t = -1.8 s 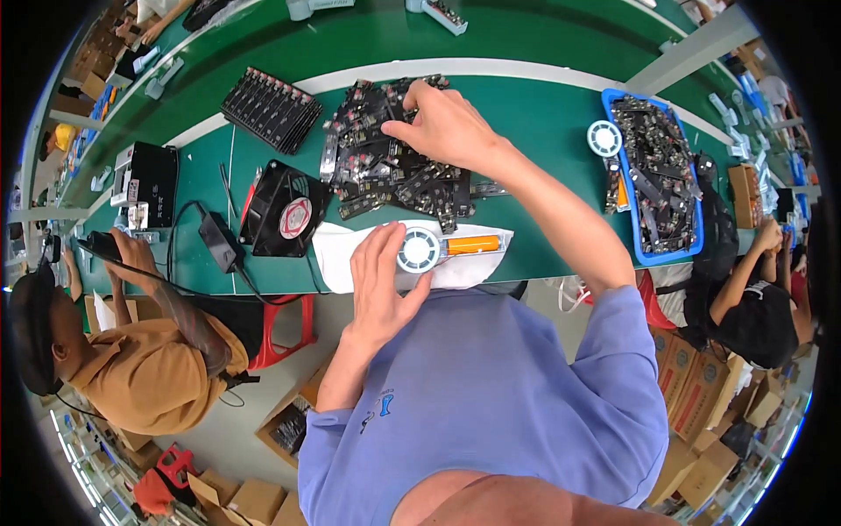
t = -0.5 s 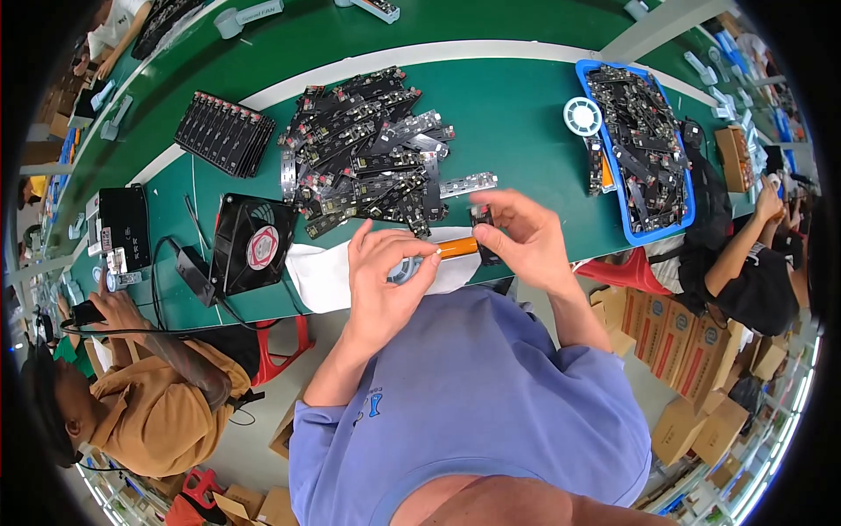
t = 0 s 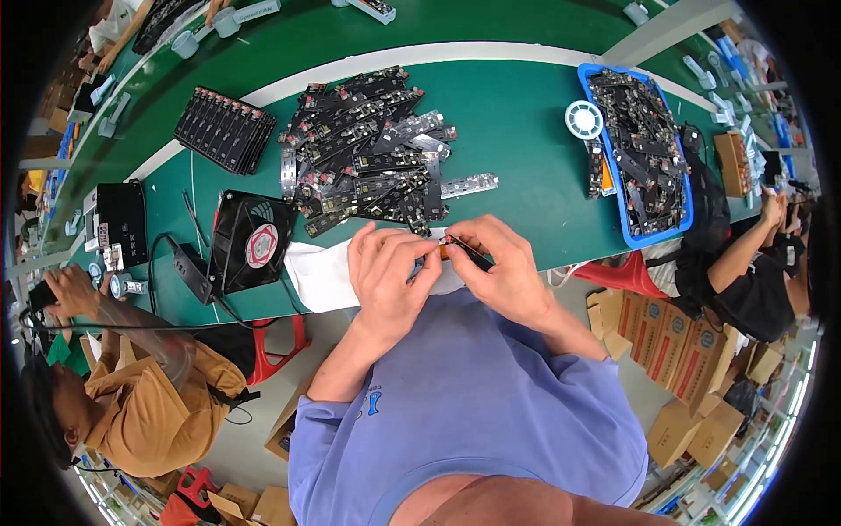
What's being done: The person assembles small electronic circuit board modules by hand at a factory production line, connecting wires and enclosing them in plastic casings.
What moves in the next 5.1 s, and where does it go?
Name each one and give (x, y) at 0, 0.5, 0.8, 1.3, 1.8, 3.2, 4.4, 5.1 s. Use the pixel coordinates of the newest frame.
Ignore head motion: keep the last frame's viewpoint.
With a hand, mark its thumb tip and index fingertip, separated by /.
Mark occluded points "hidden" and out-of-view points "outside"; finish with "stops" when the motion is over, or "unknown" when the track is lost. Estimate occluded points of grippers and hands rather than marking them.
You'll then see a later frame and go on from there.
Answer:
narrow black circuit board: (470, 252) (467, 253) (468, 255) (466, 255) (467, 255) (468, 239) (480, 232) (470, 246)
left hand: (430, 250)/(430, 247) (433, 250)/(430, 244) (432, 249)/(429, 243) (430, 250)/(429, 245) (431, 248)/(430, 246) (440, 242)/(435, 237) (427, 283)/(441, 263) (422, 255)/(421, 248)
right hand: (453, 250)/(452, 231) (454, 249)/(452, 228) (453, 252)/(450, 230) (452, 250)/(450, 231) (452, 251)/(448, 230) (453, 238)/(453, 226) (463, 226)/(463, 215) (453, 243)/(445, 230)

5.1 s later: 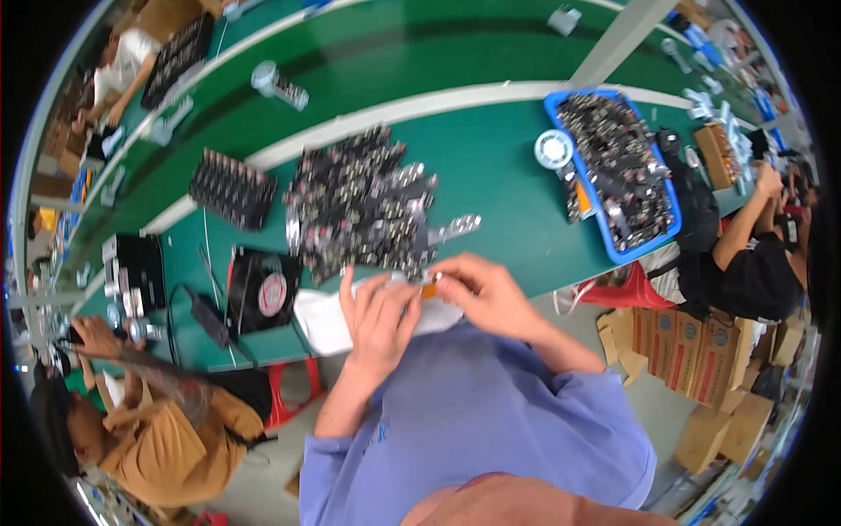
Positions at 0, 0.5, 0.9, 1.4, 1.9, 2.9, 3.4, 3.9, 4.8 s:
narrow black circuit board: (456, 285) (449, 309) (451, 303) (449, 307) (439, 290) (444, 290) (442, 288) (447, 289) (456, 290)

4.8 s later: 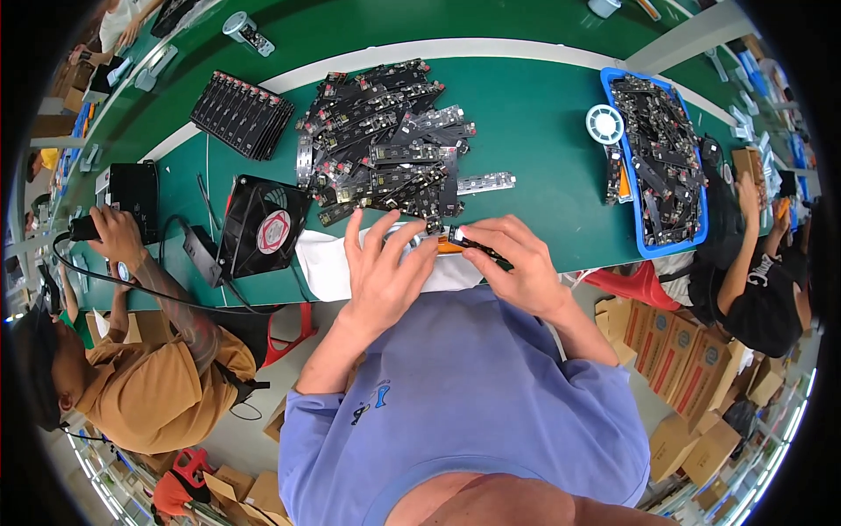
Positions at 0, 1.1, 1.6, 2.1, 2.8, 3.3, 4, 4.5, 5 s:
light blue mini fan casing with orange battery: (440, 245) (427, 252) (429, 249) (436, 245) outside outside stops
narrow black circuit board: (482, 250) (448, 247) (442, 245) (452, 243) outside outside stops
light blue mini fan casing with orange battery: (605, 5) (605, 5) (605, 5) (605, 5) (605, 5) (605, 5) outside (443, 216) (430, 274)
left hand: (428, 254)/(429, 240) (424, 265)/(424, 244) (425, 264)/(424, 240) (426, 261)/(429, 240) (421, 274)/(436, 263) (421, 277)/(431, 267) (413, 273)/(424, 262) (405, 243)/(377, 188) (397, 286)/(397, 245)
right hand: (469, 254)/(466, 230) (456, 261)/(451, 241) (453, 260)/(445, 236) (482, 258)/(460, 235) (493, 15)/(497, 14) outside outside (438, 285)/(425, 231) (436, 262)/(436, 250)

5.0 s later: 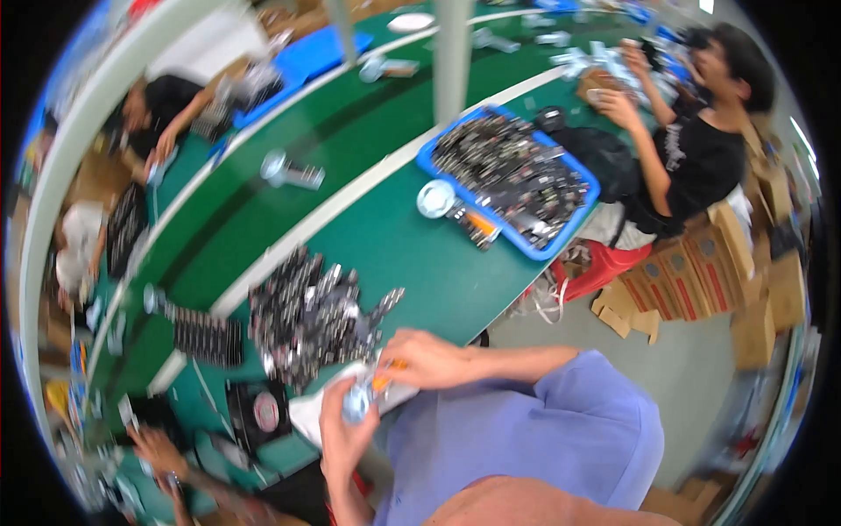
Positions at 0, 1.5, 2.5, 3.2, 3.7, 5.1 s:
light blue mini fan casing with orange battery: (371, 388) (380, 373) (377, 374) (380, 370) (378, 364) (372, 368)
narrow black circuit board: hidden (390, 300) (395, 357) (393, 358) (392, 353) (384, 341)
left hand: (372, 408)/(353, 380) (375, 380)/(371, 376) (374, 377)/(368, 372) (378, 368)/(371, 366) (378, 364)/(371, 361) (378, 360)/(370, 353)
right hand: (384, 377)/(382, 369) (409, 293)/(402, 284) (387, 362)/(374, 352) (385, 366)/(377, 353) (384, 357)/(373, 348) (378, 353)/(375, 342)

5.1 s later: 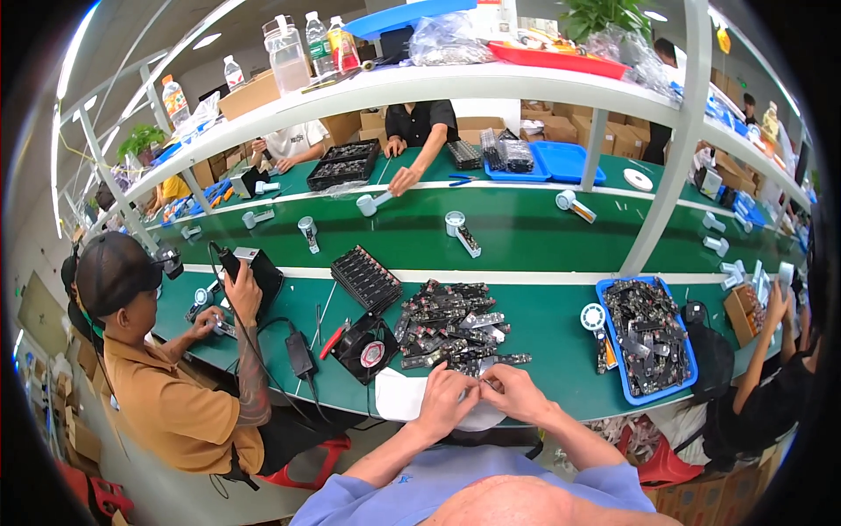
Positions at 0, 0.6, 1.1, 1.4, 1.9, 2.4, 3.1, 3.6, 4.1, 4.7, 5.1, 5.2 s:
narrow black circuit board: (493, 384) (494, 382) (499, 385) (495, 394) (498, 391) (495, 400) (493, 405) (496, 403) (499, 401) (495, 401) hidden hidden
left hand: (475, 394)/(477, 384) (475, 406)/(478, 397) (467, 408)/(474, 403) (471, 407)/(473, 400) (475, 399)/(475, 393) stops

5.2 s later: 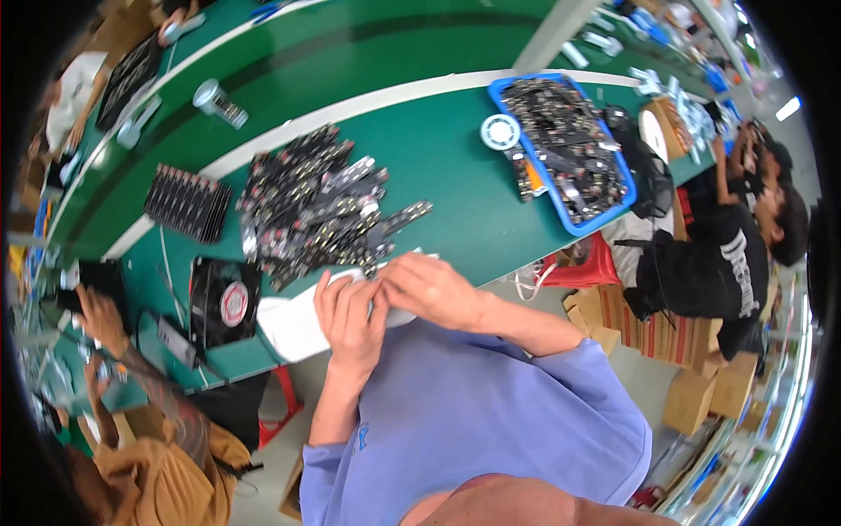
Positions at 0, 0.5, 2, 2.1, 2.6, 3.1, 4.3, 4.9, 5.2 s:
light blue mini fan casing with orange battery: (380, 285) (374, 282) (375, 285) (374, 286) (375, 289) (375, 289) (370, 288) (364, 286) (359, 289)
narrow black circuit board: hidden hidden (409, 278) (408, 278) (405, 276) (400, 284) (385, 282) (378, 275) (375, 279)
left hand: (381, 291)/(380, 284) (368, 287)/(368, 282) (366, 301)/(368, 289) (364, 305)/(368, 291) (363, 315)/(368, 297) (362, 314)/(363, 294) (370, 303)/(362, 284) (364, 299)/(360, 283) (361, 299)/(354, 282)

